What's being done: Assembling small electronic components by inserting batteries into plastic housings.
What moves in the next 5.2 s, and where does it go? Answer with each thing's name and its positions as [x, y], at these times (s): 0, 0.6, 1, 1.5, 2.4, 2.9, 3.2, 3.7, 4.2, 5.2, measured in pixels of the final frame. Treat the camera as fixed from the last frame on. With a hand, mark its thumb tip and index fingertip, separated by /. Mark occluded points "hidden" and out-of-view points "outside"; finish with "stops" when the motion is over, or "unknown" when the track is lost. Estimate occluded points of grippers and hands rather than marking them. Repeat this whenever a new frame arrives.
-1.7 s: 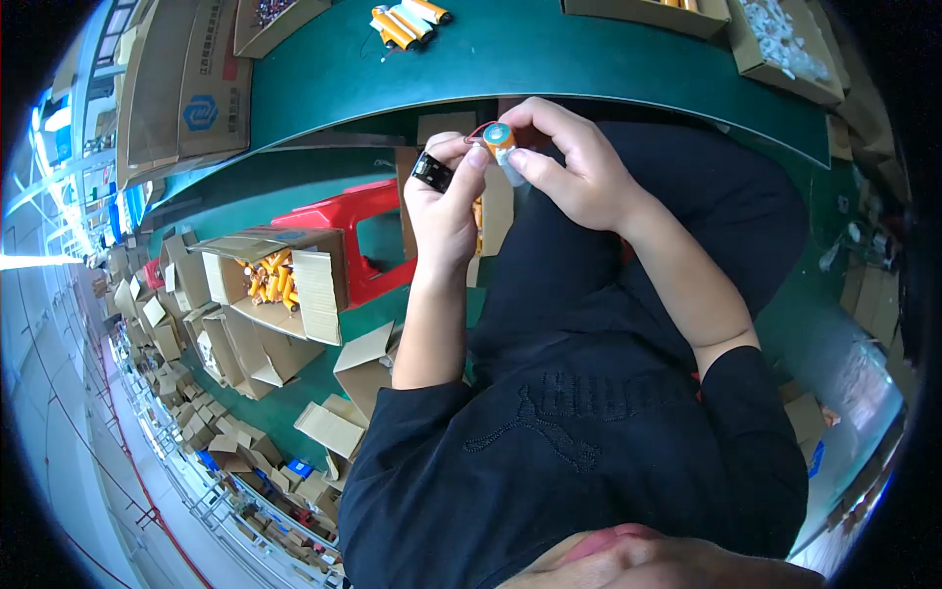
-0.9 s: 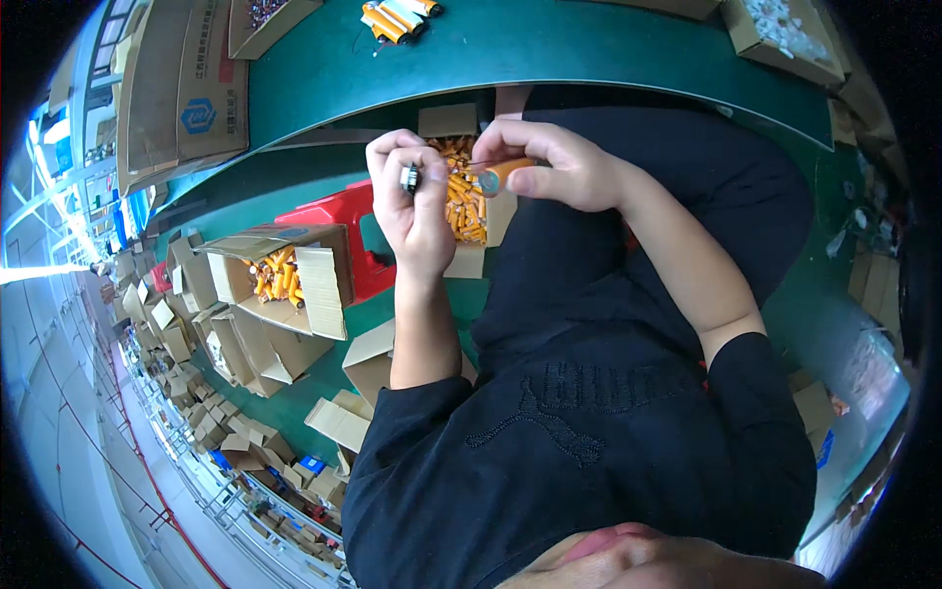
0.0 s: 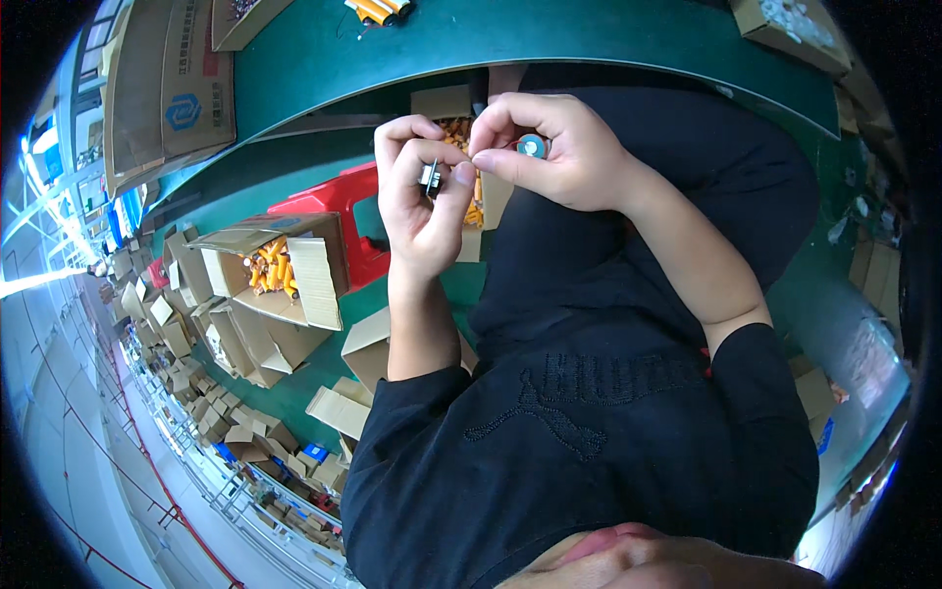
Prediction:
small black circuit board: [431, 178] [449, 167] [455, 170] [468, 170] [473, 165] [467, 163] [464, 163] [470, 170] [480, 172] [460, 153]
orange battery with wire lead: [531, 147] [536, 179] [542, 190] [543, 197] [547, 189] [551, 187] [547, 187] [544, 190] [542, 172] [537, 139]
left hand: [466, 172]/[467, 158] [466, 180]/[464, 119] [478, 182]/[467, 117] [492, 180]/[479, 120] [497, 170]/[483, 121] [491, 167]/[479, 120] [493, 170]/[481, 121] [500, 179]/[486, 125] [505, 178]/[489, 124] [477, 162]/[468, 125]
right hand: [486, 164]/[479, 157] [501, 112]/[485, 124] [503, 117]/[489, 133] [491, 144]/[463, 158] [493, 141]/[469, 154] [494, 137]/[472, 149] [489, 140]/[468, 148] [488, 147]/[473, 157] unknown

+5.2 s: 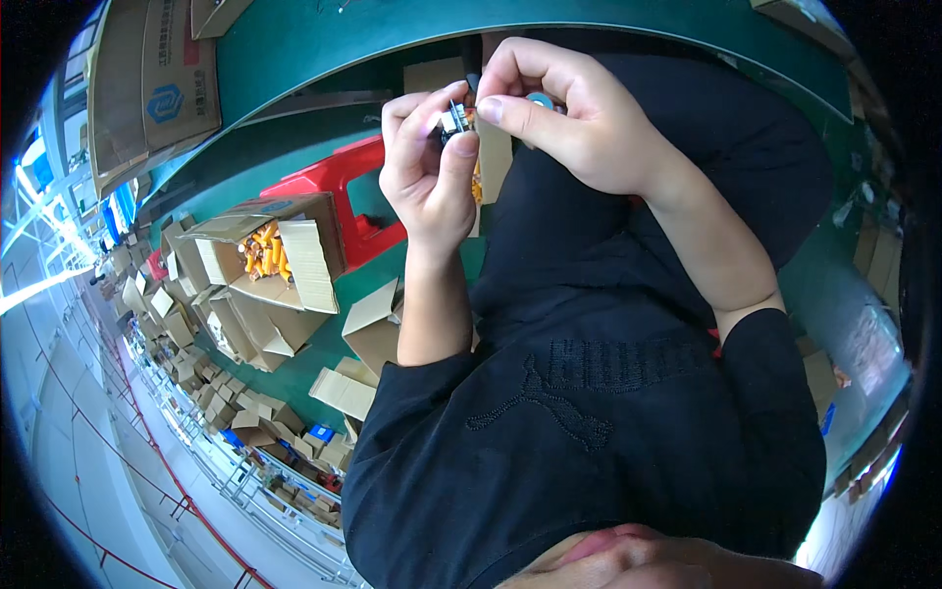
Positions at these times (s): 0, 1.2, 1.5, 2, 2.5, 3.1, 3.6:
small black circuit board: [453, 122] [444, 174] [372, 174] [379, 116] [346, 6] [309, 12] [267, 43]
orange battery with wire lead: [540, 105] [470, 142] [387, 163] hidden hidden hidden hidden
orange battery with wire lead: hidden hidden hidden outside outside outside [263, 12]
left hand: [473, 132]/[462, 92] [479, 159]/[458, 126] [392, 175]/[386, 154] [406, 101]/[390, 98] [385, 3]/outside [353, 2]/outside [264, 23]/[265, 9]
right hand: [493, 110]/[488, 114] [466, 119]/[450, 119] [494, 69]/[469, 76] [494, 62]/[476, 83] [491, 77]/[487, 88] [485, 93]/[480, 96] [490, 89]/[483, 88]

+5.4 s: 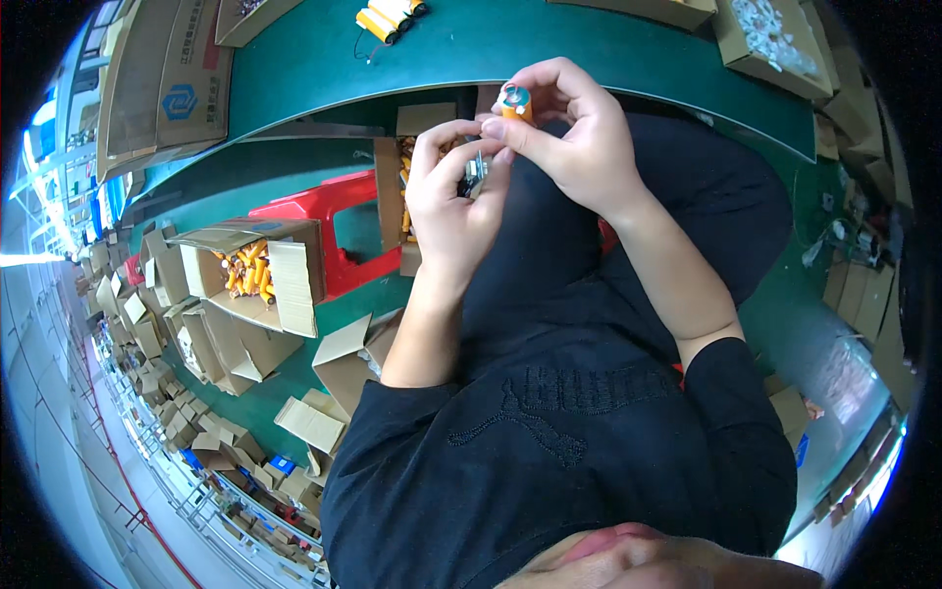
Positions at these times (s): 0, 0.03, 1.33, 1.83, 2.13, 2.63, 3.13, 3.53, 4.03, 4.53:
small black circuit board: [473, 174] [475, 173] [467, 177] [470, 142] [464, 172] [487, 173] [447, 153] [419, 160] [439, 166] [427, 162]
orange battery with wire lead: [515, 106] [514, 107] [536, 123] [533, 131] [534, 120] [529, 123] [536, 139] [564, 154] stops
left hand: [511, 163]/[501, 149] [510, 163]/[500, 149] [511, 166]/[512, 150] [489, 142]/[485, 132] [511, 159]/[504, 144] [516, 160]/[509, 145] [485, 148]/[479, 133] [464, 151]/[485, 135] [476, 161]/[501, 159] [466, 158]/[487, 147]
right hand: [497, 130]/[507, 93] [496, 133]/[506, 95] [514, 123]/[532, 92] [506, 123]/[524, 97] [510, 118]/[530, 95] [501, 125]/[524, 100] [500, 134]/[515, 111] [502, 168]/[497, 139] [501, 170]/[495, 162] [500, 163]/[490, 150]

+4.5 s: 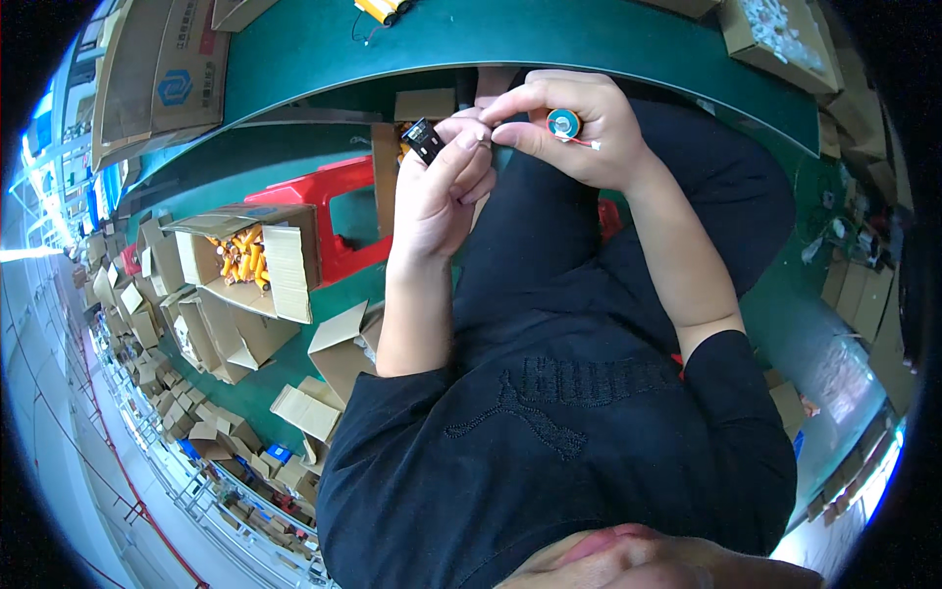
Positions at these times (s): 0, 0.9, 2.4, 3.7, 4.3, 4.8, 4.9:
small black circuit board: [424, 141] [422, 159] [451, 150] [423, 198] [455, 175] [469, 171] [470, 171]
orange battery with wire lead: [562, 124] [569, 116] [568, 100] [556, 187] [546, 173] stops
left hand: [464, 137]/[486, 127] [476, 153]/[495, 150] [536, 131]/[511, 102] [494, 169]/[488, 147] [464, 214]/[497, 122] [472, 204]/[501, 119] [474, 203]/[503, 118]
right hand: [499, 142]/[489, 128] [507, 143]/[499, 128] [537, 118]/[515, 80] [509, 143]/[497, 165] [518, 144]/[505, 147] [508, 156]/[499, 158] [509, 154]/[500, 157]

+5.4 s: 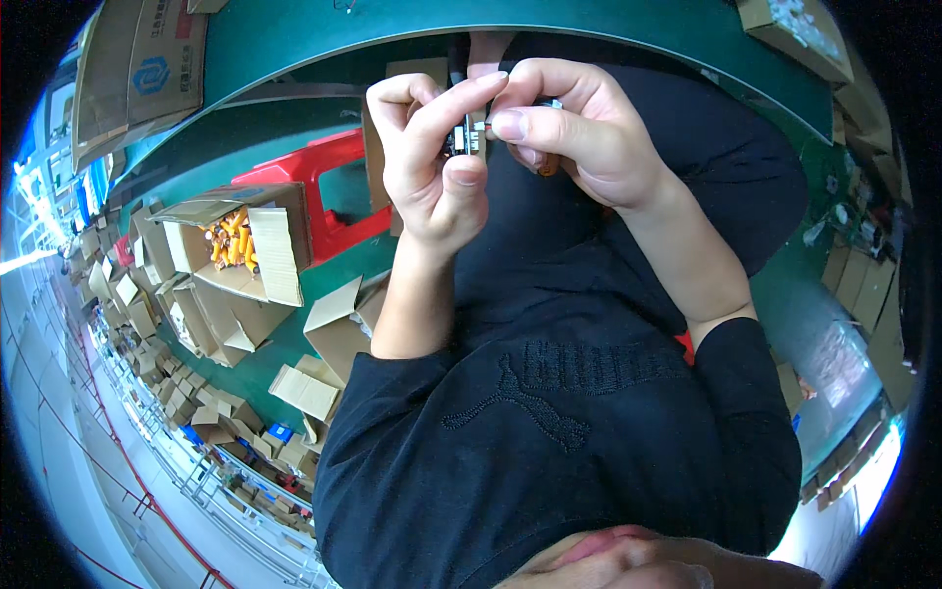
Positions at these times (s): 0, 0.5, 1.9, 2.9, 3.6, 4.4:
small black circuit board: [462, 138] [469, 133] [474, 103] [422, 110] [435, 120] [432, 126]
orange battery with wire lead: [549, 144] [550, 142] [560, 96] [606, 51] [607, 33] [579, 109]
left hand: [471, 173]/[498, 83] [495, 159]/[499, 80] [483, 122]/[484, 80] [384, 94]/[419, 68] [380, 116]/[437, 84] [421, 145]/[463, 83]
right hand: [505, 121]/[492, 124] [506, 116]/[489, 119] [508, 110]/[497, 103] outside outside [556, 40]/[512, 47]

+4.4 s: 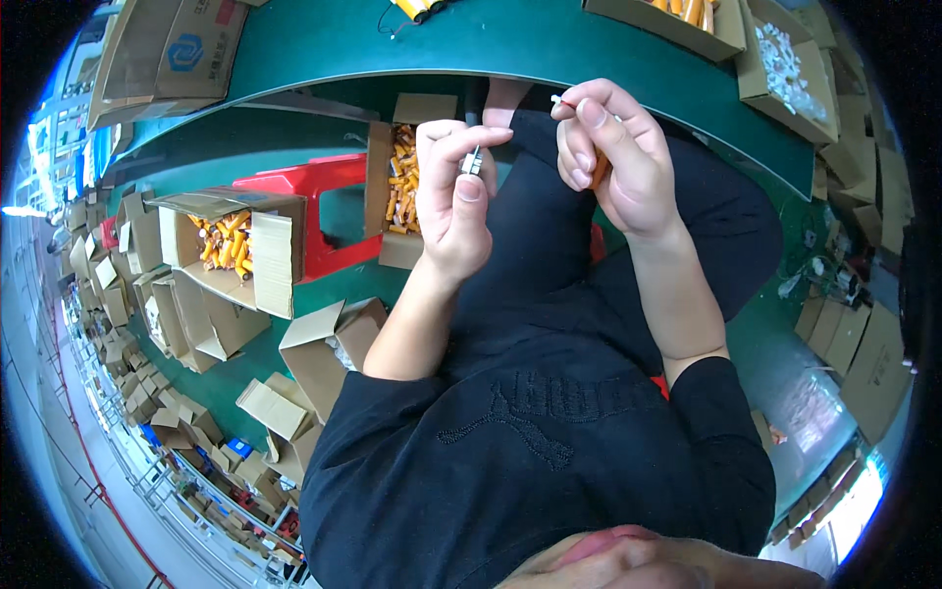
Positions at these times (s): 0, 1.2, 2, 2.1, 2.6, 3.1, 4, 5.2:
small black circuit board: [471, 162] [516, 181] [512, 172] [504, 168] [468, 132] [327, 157] [387, 18] [449, 83]
orange battery with wire lead: [598, 165] [595, 164] [581, 154] [579, 163] [574, 141] [433, 152] hidden hidden
orange battery with wire lead: [411, 9] hidden hidden hidden hidden hidden [408, 4] [649, 86]
orange battery with wire lead: outside outside outside outside outside outside outside [526, 66]
left hand: [464, 177]/[500, 127] [528, 207]/[534, 133] [533, 187]/[538, 133] [525, 183]/[532, 131] [451, 138]/[478, 112] [284, 160]/[316, 121] [425, 26]/outside [505, 91]/[488, 45]
right hand: [587, 103]/[549, 103] [554, 172]/[543, 176] [547, 159]/[539, 169] [547, 163]/[541, 177] [546, 138]/[534, 145] [482, 158]/[486, 110] [526, 117]/[516, 117] [587, 70]/[587, 53]

